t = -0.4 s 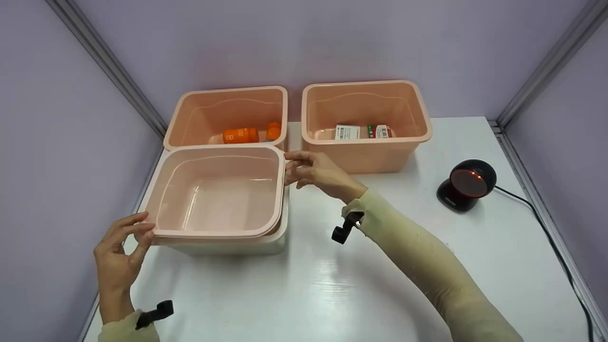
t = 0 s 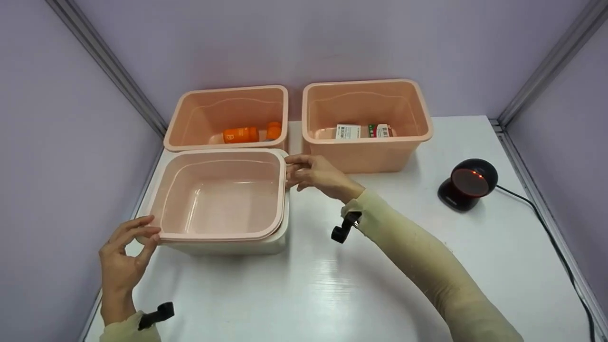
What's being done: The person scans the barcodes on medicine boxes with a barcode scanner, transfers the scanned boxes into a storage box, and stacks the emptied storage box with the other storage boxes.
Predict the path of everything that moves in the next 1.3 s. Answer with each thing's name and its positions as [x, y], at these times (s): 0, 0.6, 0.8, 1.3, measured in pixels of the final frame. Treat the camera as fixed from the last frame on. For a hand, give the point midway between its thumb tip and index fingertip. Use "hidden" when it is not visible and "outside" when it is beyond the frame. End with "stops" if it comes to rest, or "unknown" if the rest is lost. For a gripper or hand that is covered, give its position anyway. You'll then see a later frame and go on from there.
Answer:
left hand: [161, 232] [167, 232] [168, 228] [179, 212]
right hand: [288, 168] [289, 169] [291, 169] [303, 167]

